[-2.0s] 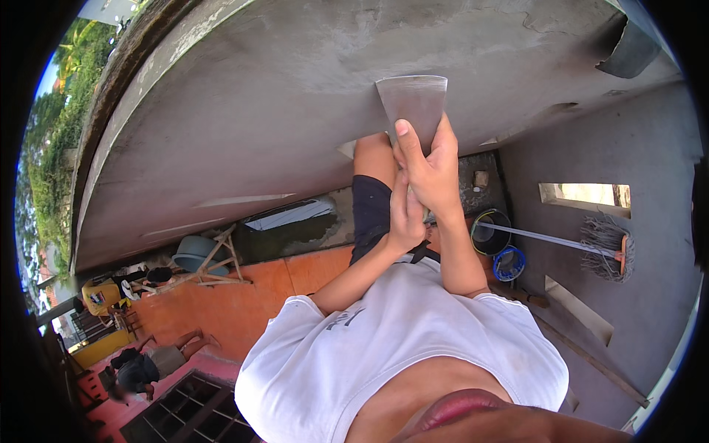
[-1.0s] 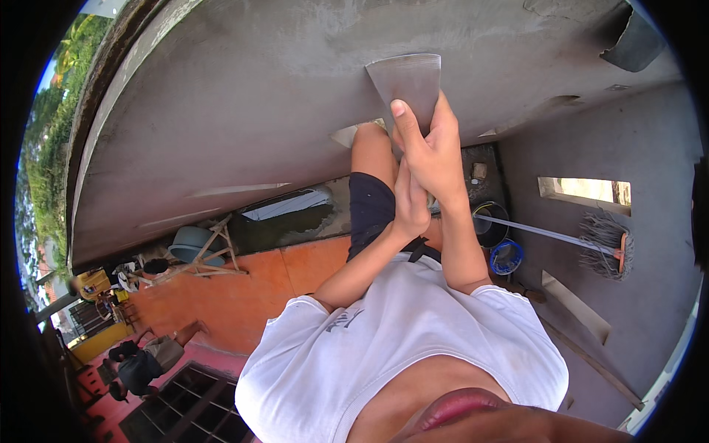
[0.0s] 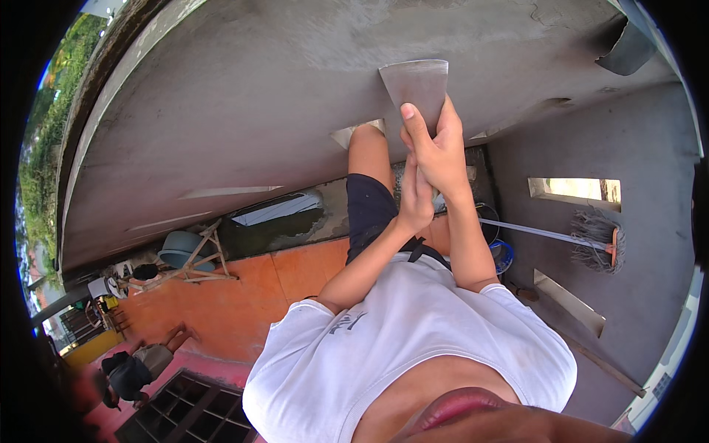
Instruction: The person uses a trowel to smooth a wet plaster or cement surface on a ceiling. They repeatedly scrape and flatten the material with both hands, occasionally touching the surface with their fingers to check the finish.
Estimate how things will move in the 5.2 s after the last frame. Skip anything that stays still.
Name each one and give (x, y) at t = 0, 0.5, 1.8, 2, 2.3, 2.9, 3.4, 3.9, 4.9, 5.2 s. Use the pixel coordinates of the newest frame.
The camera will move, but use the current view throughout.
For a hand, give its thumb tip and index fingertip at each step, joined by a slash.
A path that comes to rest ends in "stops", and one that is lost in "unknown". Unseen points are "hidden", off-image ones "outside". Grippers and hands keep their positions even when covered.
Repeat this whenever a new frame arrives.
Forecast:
metal putty knife with pale handle: (419, 107) (420, 110) (385, 93) (417, 131) (460, 192) (418, 126) (405, 106) (412, 100) (417, 98) (409, 93)
left hand: (423, 172)/(426, 144) (422, 178)/(425, 148) (401, 177)/(402, 136) (388, 157)/(412, 138) (440, 169)/(428, 188) (386, 151)/(414, 143) (406, 158)/(413, 132) (411, 153)/(423, 132) (426, 163)/(436, 135) (418, 160)/(433, 133)
right hand: (406, 105)/(404, 94) (403, 108)/(403, 101) (364, 96)/(368, 81) (405, 134)/(404, 118) (449, 195)/(447, 182) (410, 118)/(405, 112) (397, 103)/(392, 99) (400, 97)/(396, 95) (398, 102)/(404, 101) (390, 98)/(398, 98)

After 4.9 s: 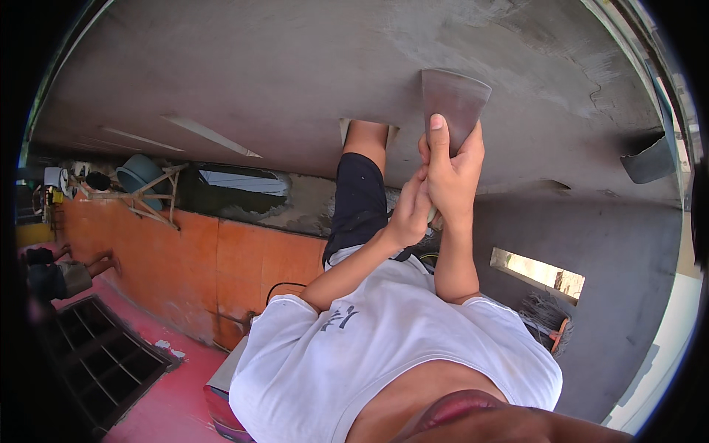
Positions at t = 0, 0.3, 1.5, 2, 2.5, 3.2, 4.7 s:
metal putty knife with pale handle: (449, 121) (445, 112) (423, 98) (419, 86) (408, 86) (401, 82) (400, 98)
left hand: (427, 186)/(445, 165) (423, 180)/(444, 162) (403, 168)/(424, 145) (397, 157)/(420, 136) (389, 159)/(413, 148) (382, 152)/(408, 147) (389, 170)/(410, 153)
right hand: (435, 114)/(437, 117) (430, 106)/(434, 111) (407, 89)/(405, 88) (404, 74)/(403, 78) (392, 75)/(387, 70) (388, 75)/(382, 71) (391, 93)/(385, 89)

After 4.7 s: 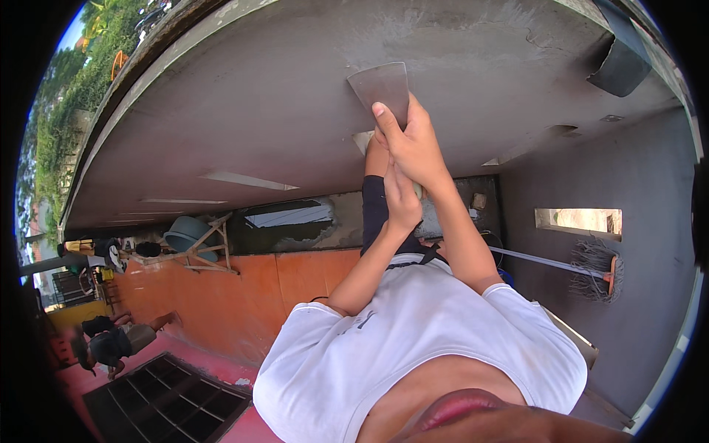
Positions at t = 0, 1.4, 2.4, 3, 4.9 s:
metal putty knife with pale handle: (388, 106) (311, 181) (367, 109) (370, 112) (372, 120)
left hand: (399, 165)/(414, 147) (321, 217)/(334, 202) (361, 161)/(354, 136) (361, 170)/(349, 152) (364, 184)/(350, 159)
right hand: (377, 107)/(373, 104) (496, 91)/(488, 60) (396, 95)/(365, 111) (399, 99)/(365, 117) (391, 103)/(366, 126)

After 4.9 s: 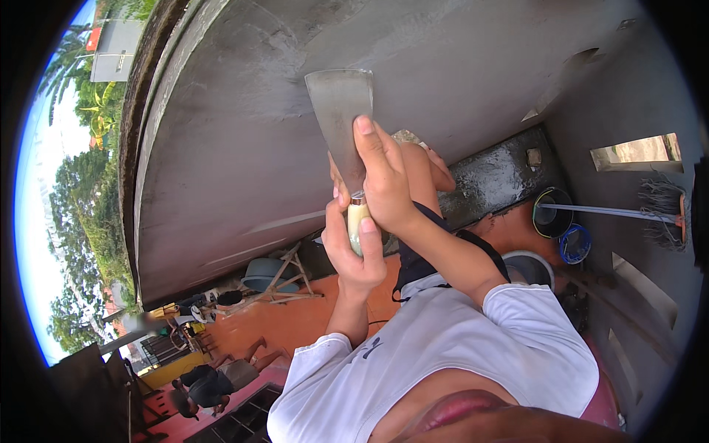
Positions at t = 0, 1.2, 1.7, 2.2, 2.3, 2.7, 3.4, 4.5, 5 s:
metal putty knife with pale handle: (348, 145) (363, 119) (354, 118) (363, 113) (386, 86) (405, 68) (454, 40) (353, 192) (369, 199)
left hand: (366, 218)/(347, 193) (384, 212)/(359, 188) (367, 197)/(344, 169) (383, 189)/(361, 168) (397, 175)/(371, 152) (419, 166)/(391, 142) (472, 139)/(438, 99) (378, 239)/(371, 217) (388, 238)/(379, 220)
right hand: (356, 120)/(343, 156) (392, 93)/(371, 138) (378, 96)/(364, 135) (389, 86)/(373, 127) (410, 65)/(389, 109) (438, 37)/(416, 84) (482, 18)/(455, 58) (475, 2)/outside (485, 117)/(479, 100)

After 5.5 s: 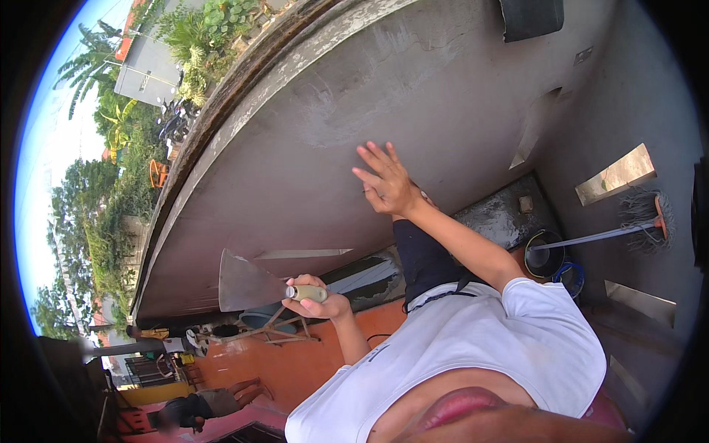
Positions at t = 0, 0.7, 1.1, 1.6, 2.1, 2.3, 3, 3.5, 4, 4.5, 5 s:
metal putty knife with pale handle: (266, 287) (393, 190) (414, 169) (369, 161) (400, 158) (402, 159) (358, 157) (392, 158) (377, 162) (363, 159) (381, 170)
left hand: (301, 300)/(293, 279) (411, 227)/(402, 211) (403, 231)/(389, 204) (400, 194)/(337, 156) (421, 188)/(365, 153) (424, 186)/(367, 151) (393, 173)/(333, 156) (423, 183)/(366, 152) (413, 188)/(354, 157) unknown
right hand: (363, 187)/(351, 167) (412, 228)/(399, 195) (427, 191)/(408, 182) (381, 184)/(376, 167) (420, 177)/(412, 164) (417, 176)/(411, 159) (381, 169)/(370, 156) (409, 176)/(398, 165) (393, 179)/(382, 167) (378, 177)/(363, 169) (401, 183)/(384, 178)

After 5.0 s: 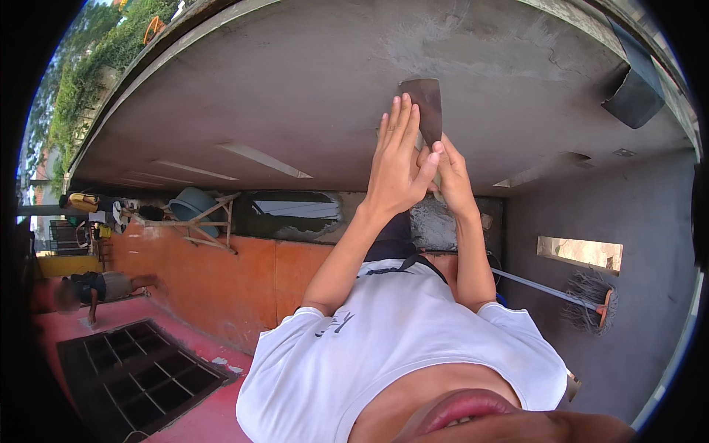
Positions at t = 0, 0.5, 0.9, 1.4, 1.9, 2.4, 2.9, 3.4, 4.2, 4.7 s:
metal putty knife with pale handle: (428, 120) (499, 208) (463, 136) (446, 109) (449, 116) (443, 113) (432, 104) (424, 99) (421, 104) (413, 102)
left hand: (431, 153)/(409, 101) (466, 184)/(477, 168) (461, 159)/(443, 108) (462, 136)/(426, 92) (465, 146)/(427, 95) (459, 142)/(425, 91) (450, 132)/(408, 80) (442, 130)/(399, 74) (436, 128)/(403, 75) (435, 122)/(397, 70)
right hand: (439, 142)/(418, 127) (506, 226)/(493, 208) (474, 159)/(464, 131) (463, 135)/(450, 110) (461, 154)/(453, 124) (458, 145)/(446, 119) (446, 134)/(435, 108) (437, 131)/(429, 106) (434, 136)/(416, 111) (422, 124)/(405, 106)

